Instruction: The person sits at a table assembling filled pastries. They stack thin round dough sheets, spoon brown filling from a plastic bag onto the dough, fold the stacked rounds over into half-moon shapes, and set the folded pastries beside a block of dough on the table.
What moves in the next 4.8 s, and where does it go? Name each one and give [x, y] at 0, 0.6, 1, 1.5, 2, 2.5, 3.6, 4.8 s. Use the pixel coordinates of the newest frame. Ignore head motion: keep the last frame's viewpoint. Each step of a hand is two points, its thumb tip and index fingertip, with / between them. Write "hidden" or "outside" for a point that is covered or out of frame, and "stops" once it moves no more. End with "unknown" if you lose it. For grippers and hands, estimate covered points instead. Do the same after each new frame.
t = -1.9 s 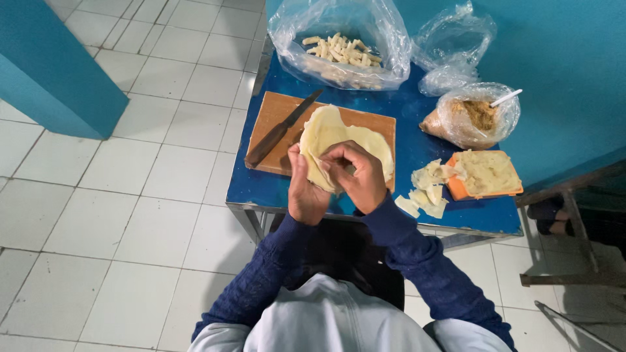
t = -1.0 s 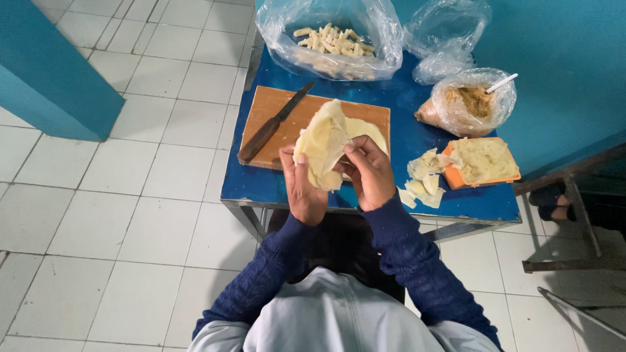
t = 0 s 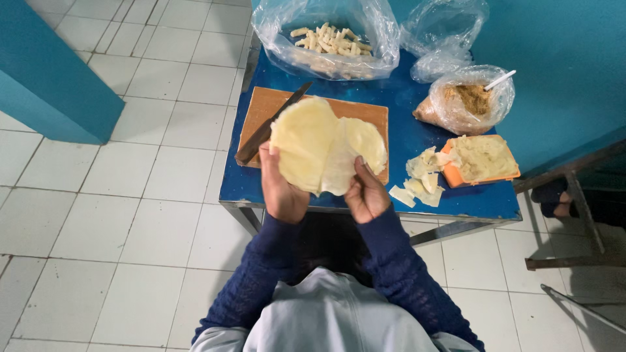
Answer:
stack of thin round dough sheets: [303, 144] [242, 136] [252, 138] [307, 136] [320, 152] [316, 153] [284, 137] [322, 157]
thin round dough sheet: [341, 160] [355, 138] [354, 146] [360, 144] [360, 144] hidden hidden hidden
thin round dough sheet: hidden hidden hidden hidden [339, 150] [353, 150] [355, 145] hidden
left hand: [271, 146]/[283, 139] [201, 150]/[215, 126] [212, 150]/[225, 129] [280, 149]/[290, 139] [320, 153]/[314, 137] [297, 141]/[308, 123] [248, 140]/[268, 120] [317, 150]/[326, 141]
right hand: [362, 161]/[355, 153] [365, 157]/[355, 145] [356, 173]/[346, 157] [313, 170]/[321, 151] [352, 143]/[344, 142] [371, 146]/[358, 135] [349, 175]/[345, 152] [370, 142]/[358, 131]

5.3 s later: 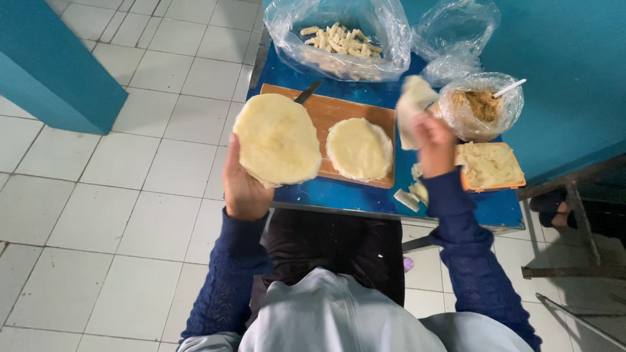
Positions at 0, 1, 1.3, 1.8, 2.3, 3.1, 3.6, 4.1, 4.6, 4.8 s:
stack of thin round dough sheets: [277, 140] [312, 134] [319, 137] [320, 150] [312, 155] [271, 155] [285, 150] [315, 142] [327, 146] [327, 146]
thin round dough sheet: [414, 110] [367, 147] [367, 147] [367, 147] [367, 147] hidden hidden hidden hidden hidden
thin round dough sheet: hidden hidden hidden [340, 151] [342, 156] [371, 129] [360, 147] [366, 148] stops
left hand: [231, 137]/[263, 119] [290, 159]/[316, 138] [305, 166]/[321, 143] [317, 164]/[324, 146] [296, 157]/[315, 142] [222, 161]/[256, 139] [248, 159]/[275, 136] [292, 157]/[311, 133] [317, 161]/[321, 137] [317, 162]/[324, 137]
right hand: [416, 132]/[415, 115] [313, 174]/[321, 153] [328, 162]/[327, 160] [358, 146]/[345, 139] [360, 157]/[351, 147] [377, 154]/[363, 142] [359, 173]/[352, 154] [324, 161]/[321, 156] [339, 157]/[331, 157] [338, 154]/[330, 157]

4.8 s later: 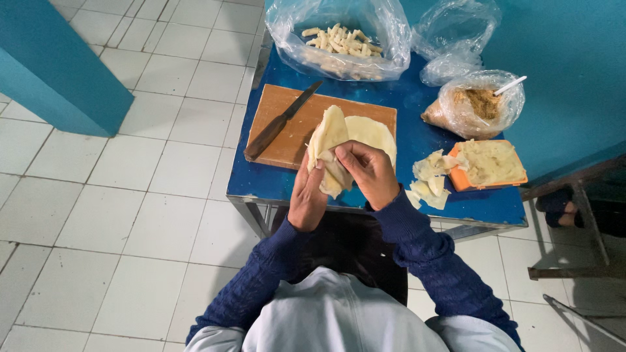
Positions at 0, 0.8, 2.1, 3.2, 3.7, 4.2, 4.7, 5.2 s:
stack of thin round dough sheets: [329, 145] [336, 152] [322, 164] [294, 150] [262, 146] [269, 147] [313, 142] [321, 162]
thin round dough sheet: hidden hidden [336, 151] [335, 182] [399, 102] [362, 146] stops
left hand: [319, 160]/[325, 136] [333, 171]/[328, 135] [302, 159]/[320, 140] [256, 146]/[279, 128] [218, 149]/[240, 127] [224, 151]/[249, 127] [283, 155]/[304, 131] [310, 154]/[327, 141]
right hand: [339, 153]/[331, 156] [334, 164]/[329, 166] [352, 145]/[352, 151] [360, 176]/[344, 166] [401, 131]/[393, 119] [361, 171]/[350, 149] [314, 176]/[316, 165] [371, 146]/[355, 143]

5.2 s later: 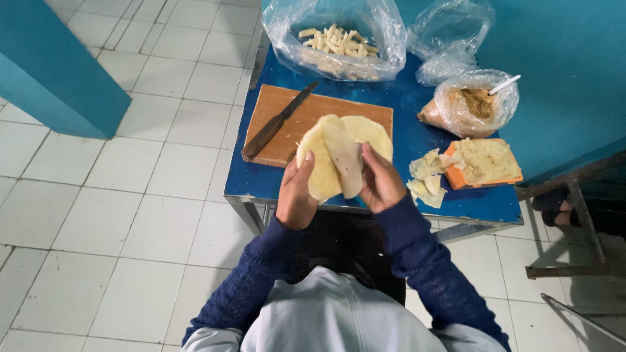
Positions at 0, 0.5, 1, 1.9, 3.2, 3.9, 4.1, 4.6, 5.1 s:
stack of thin round dough sheets: [318, 161] [311, 176] [278, 164] [303, 140] [314, 163] [299, 168] [288, 164] [278, 163] [248, 162]
thin round dough sheet: [343, 157] [344, 175] [402, 117] [361, 145] [361, 145] [361, 145] [361, 145] [361, 145] hidden
thin round dough sheet: hidden hidden hidden hidden [331, 155] [334, 161] [327, 166] [350, 173] [365, 129]
left hand: [308, 154]/[324, 141] [301, 150]/[324, 152] [237, 156]/[267, 143] [270, 152]/[299, 134] [305, 159]/[319, 151] [276, 152]/[297, 149] [257, 145]/[285, 139] [237, 144]/[263, 134] [208, 150]/[232, 136]
right hand: [368, 146]/[352, 142] [363, 172]/[351, 158] [404, 131]/[400, 117] [302, 178]/[304, 158] [329, 156]/[333, 148] [349, 154]/[336, 148] [354, 164]/[346, 158] [395, 167]/[386, 163] [379, 144]/[368, 135]

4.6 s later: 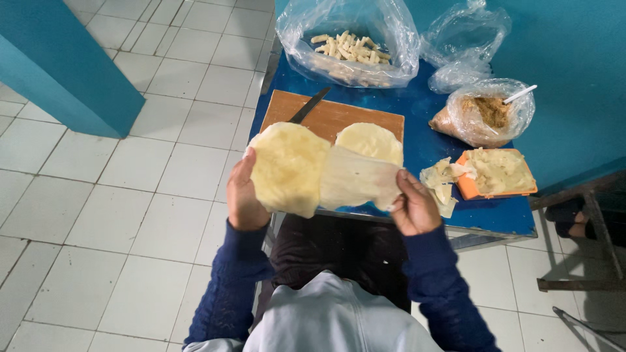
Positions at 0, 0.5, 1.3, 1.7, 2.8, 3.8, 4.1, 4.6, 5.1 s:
stack of thin round dough sheets: [288, 168] [258, 166] [271, 168] [298, 169] [322, 156] [325, 162] [327, 168] [329, 172] [325, 177]
thin round dough sheet: [359, 180] [375, 136] [369, 153] stops
left hand: [248, 149]/[273, 139] [219, 154]/[243, 140] [234, 158]/[257, 146] [262, 160]/[287, 146] [317, 170]/[319, 146] [323, 172]/[318, 162] [314, 166]/[319, 165] [317, 177]/[321, 176] [315, 176]/[318, 177]
right hand: [404, 174]/[395, 170] [389, 151]/[378, 142] [401, 148]/[406, 146] [398, 147]/[408, 136] [329, 168]/[324, 163] [330, 166]/[327, 168] [333, 169]/[331, 171] [332, 172]/[332, 175] [352, 169]/[351, 172]

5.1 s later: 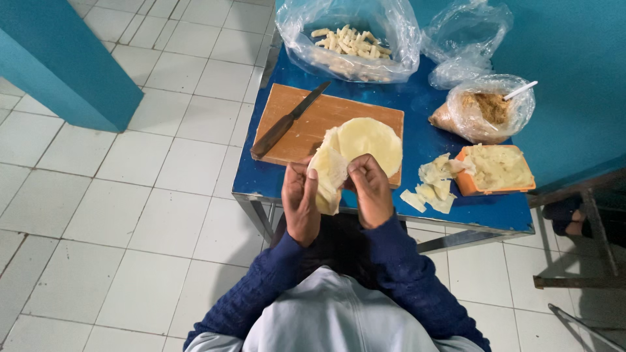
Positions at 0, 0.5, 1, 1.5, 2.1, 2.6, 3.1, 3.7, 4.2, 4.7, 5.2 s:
stack of thin round dough sheets: [324, 172] [324, 167] [321, 163] [323, 171] [320, 171] [320, 168] [331, 186] [311, 172] [273, 150] [271, 153] [318, 143]
thin round dough sheet: [335, 167] [339, 159] [338, 168] [340, 158] [343, 159] [344, 159] [343, 170] [353, 167] [436, 140] [368, 148] [372, 147]
left hand: [314, 171]/[317, 171] [313, 175]/[312, 174] [316, 164]/[317, 155] [307, 167]/[308, 166] [296, 164]/[302, 157] [301, 161]/[303, 154] [334, 171]/[322, 167] [297, 150]/[295, 149] [230, 138]/[247, 121] [241, 149]/[261, 131] [283, 132]/[310, 116]
right hand: [351, 164]/[350, 167] [349, 154]/[353, 157] [355, 160]/[357, 156] [353, 148]/[355, 155] [356, 144]/[355, 148] [354, 153]/[352, 138] [340, 166]/[345, 161] [370, 160]/[354, 149] [442, 145]/[438, 132] [366, 177]/[354, 154] [322, 181]/[322, 166]

